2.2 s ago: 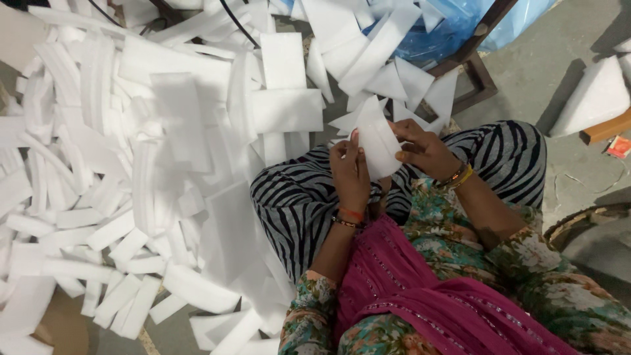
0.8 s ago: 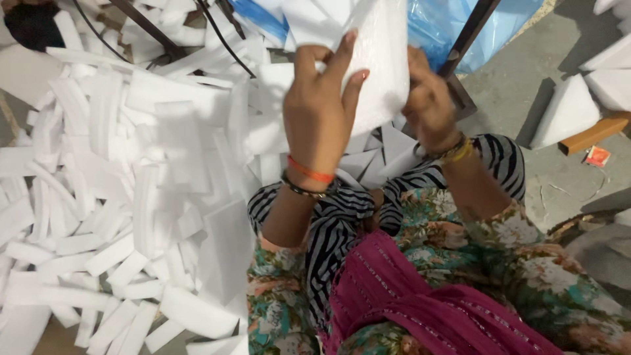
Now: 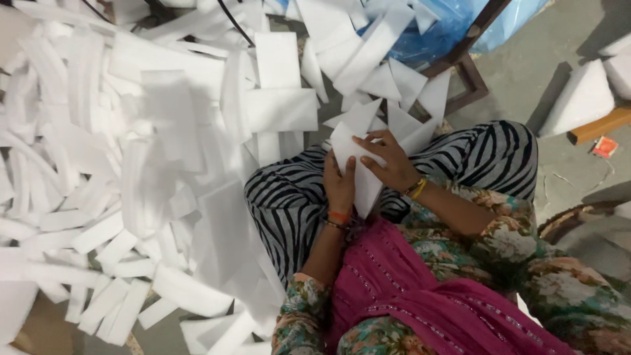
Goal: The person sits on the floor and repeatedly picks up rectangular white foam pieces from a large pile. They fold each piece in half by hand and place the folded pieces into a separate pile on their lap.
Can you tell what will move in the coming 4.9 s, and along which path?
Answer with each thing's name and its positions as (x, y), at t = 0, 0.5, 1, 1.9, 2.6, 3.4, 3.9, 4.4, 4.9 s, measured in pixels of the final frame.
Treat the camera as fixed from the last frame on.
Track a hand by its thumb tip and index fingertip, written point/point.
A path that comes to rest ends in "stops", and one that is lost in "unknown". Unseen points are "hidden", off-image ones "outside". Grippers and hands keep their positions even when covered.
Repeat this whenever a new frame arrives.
folded white foam corner piece: (359, 168) (356, 169) (358, 167) (368, 150) (357, 138) (363, 143) (375, 150) (366, 156) (363, 158)
left hand: (353, 156)/(342, 143) (347, 153)/(337, 147) (351, 154)/(337, 146) (380, 166)/(372, 148) (347, 148)/(335, 132) (366, 152)/(335, 124) (380, 157)/(351, 125) (354, 156)/(345, 133) (349, 155)/(340, 139)
right hand: (363, 158)/(357, 138) (362, 171)/(357, 140) (365, 159)/(358, 141) (397, 124)/(375, 113) (378, 134)/(374, 109) (381, 131)/(380, 112) (387, 135)/(386, 124) (377, 144)/(374, 132) (375, 143)/(369, 131)

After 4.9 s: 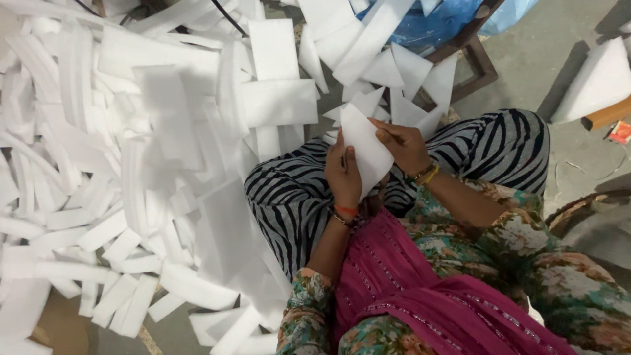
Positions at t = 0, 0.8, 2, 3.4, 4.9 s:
folded white foam corner piece: (366, 148) (390, 90) (383, 110) (369, 149) hidden
left hand: (351, 146)/(342, 129) (365, 94)/(368, 64) (376, 101)/(355, 54) (355, 138)/(354, 125) (347, 136)/(347, 131)
right hand: (378, 132)/(372, 120) (444, 92)/(403, 69) (391, 123)/(405, 65) (373, 145)/(370, 121) (409, 78)/(410, 64)

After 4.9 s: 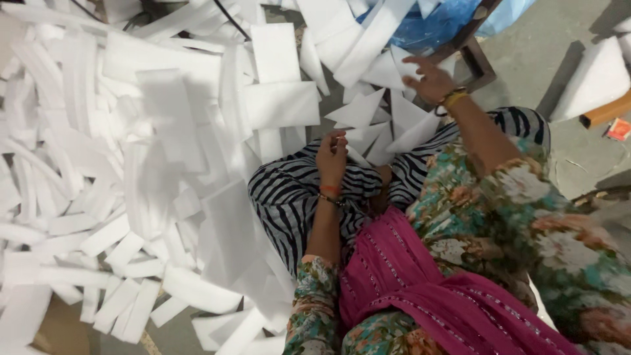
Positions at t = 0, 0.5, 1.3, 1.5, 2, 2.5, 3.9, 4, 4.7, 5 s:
long white foam strip: (282, 105) (282, 105) (348, 106) (342, 107) (337, 98) (349, 110) (342, 134) (342, 138) (348, 145) (346, 145)
white foam triangle: (384, 72) (384, 72) (372, 137) (384, 113) (388, 93) (362, 97) (356, 120) (356, 122) (363, 112) (362, 113)
left hand: (344, 137)/(344, 133) (309, 121)/(301, 114) (355, 156)/(346, 124) (351, 147)/(349, 138) (338, 123)/(344, 118) (344, 131)/(348, 118) (319, 125)/(342, 113) (322, 124)/(335, 108) (343, 122)/(326, 99) (336, 123)/(325, 100)
right hand: (406, 79)/(407, 65) (401, 97)/(404, 88) (395, 134)/(393, 129) (394, 138)/(393, 135) (406, 99)/(401, 93) (378, 115)/(383, 106) (370, 130)/(364, 99) (370, 129)/(364, 98) (375, 134)/(368, 92) (376, 138)/(368, 93)

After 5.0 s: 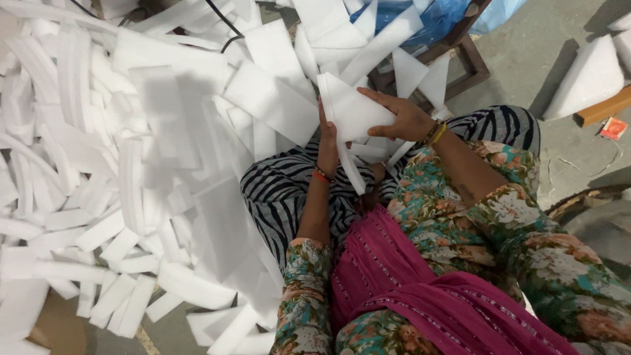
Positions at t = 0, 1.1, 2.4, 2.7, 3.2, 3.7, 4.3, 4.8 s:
long white foam strip: (339, 141) (368, 158) (425, 80) (381, 118) (302, 147) (327, 140) (314, 107) (323, 132)
white foam triangle: (355, 109) (396, 143) (484, 12) (416, 93) (279, 127) (310, 122) (350, 115) (389, 138)
left hand: (330, 120)/(319, 98) (346, 144)/(361, 114) (368, 7)/outside (388, 110)/(365, 60) (288, 137)/(301, 127) (299, 131)/(320, 123) (307, 123)/(292, 123) (310, 130)/(308, 122)
right hand: (370, 135)/(362, 89) (401, 173)/(402, 122) (480, 44)/outside (424, 135)/(431, 69) (393, 86)/(393, 73) (366, 124)/(375, 111) (364, 142)/(366, 123) (377, 127)/(371, 115)

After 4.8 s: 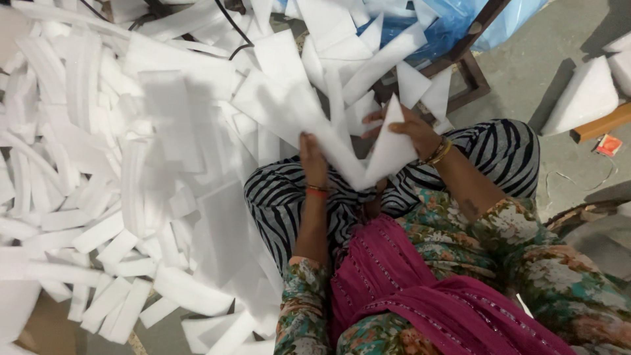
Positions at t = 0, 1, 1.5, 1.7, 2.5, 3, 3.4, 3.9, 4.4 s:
long white foam strip: (325, 138) (272, 156) (310, 149) (332, 149) (337, 153) (353, 162) (364, 162) (376, 161) (410, 67)
white foam triangle: (390, 146) (301, 141) (334, 156) (351, 168) (356, 173) (373, 185) (384, 183) (394, 184) (439, 115)
white foam triangle: hidden (346, 183) (370, 111) (355, 121) (351, 124) (369, 138) (383, 138) (403, 134) (446, 17)
left hand: (313, 136)/(311, 128) (255, 152)/(265, 135) (300, 139)/(289, 124) (326, 136)/(318, 117) (338, 144)/(321, 116) (348, 147)/(336, 120) (359, 146)/(347, 117) (358, 146)/(368, 116) (363, 19)/outside
right hand: (379, 134)/(374, 123) (354, 205)/(336, 169) (375, 122)/(377, 92) (363, 133)/(360, 107) (360, 147)/(358, 114) (376, 164)/(374, 125) (389, 169)/(388, 131) (401, 156)/(402, 122) (450, 53)/outside

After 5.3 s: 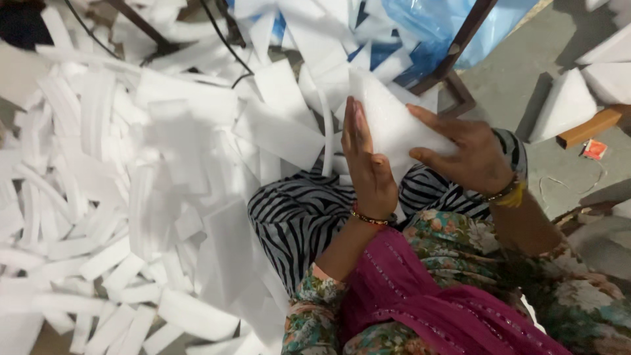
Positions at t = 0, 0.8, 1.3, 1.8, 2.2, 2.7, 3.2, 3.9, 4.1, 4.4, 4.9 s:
long white foam strip: (370, 128) (379, 114) (376, 153) (395, 130) (376, 138) (374, 143) (377, 148) (378, 148) (380, 146) (390, 133) (361, 80)
white foam triangle: hidden (395, 144) (354, 177) (363, 156) (360, 163) (361, 166) (360, 171) (365, 167) (367, 165) (373, 144) (359, 39)
white foam triangle: (402, 120) (353, 109) (355, 134) (377, 121) hidden hidden hidden hidden hidden hidden hidden
left hand: (378, 154)/(360, 106) (372, 165)/(360, 153) (329, 157)/(329, 152) (355, 163)/(339, 149) (353, 165)/(345, 150) (353, 167)/(348, 150) (354, 167)/(351, 152) (355, 164)/(354, 144) (357, 161)/(358, 143) (365, 144)/(369, 121) (357, 20)/(353, 2)
right hand: (412, 156)/(414, 107) (390, 154)/(385, 149) (386, 151)/(390, 132) (393, 147)/(416, 115) (385, 164)/(384, 131) (384, 167)/(378, 136) (387, 165)/(378, 138) (388, 169)/(380, 141) (390, 170)/(380, 141) (398, 157)/(387, 128) (425, 33)/outside

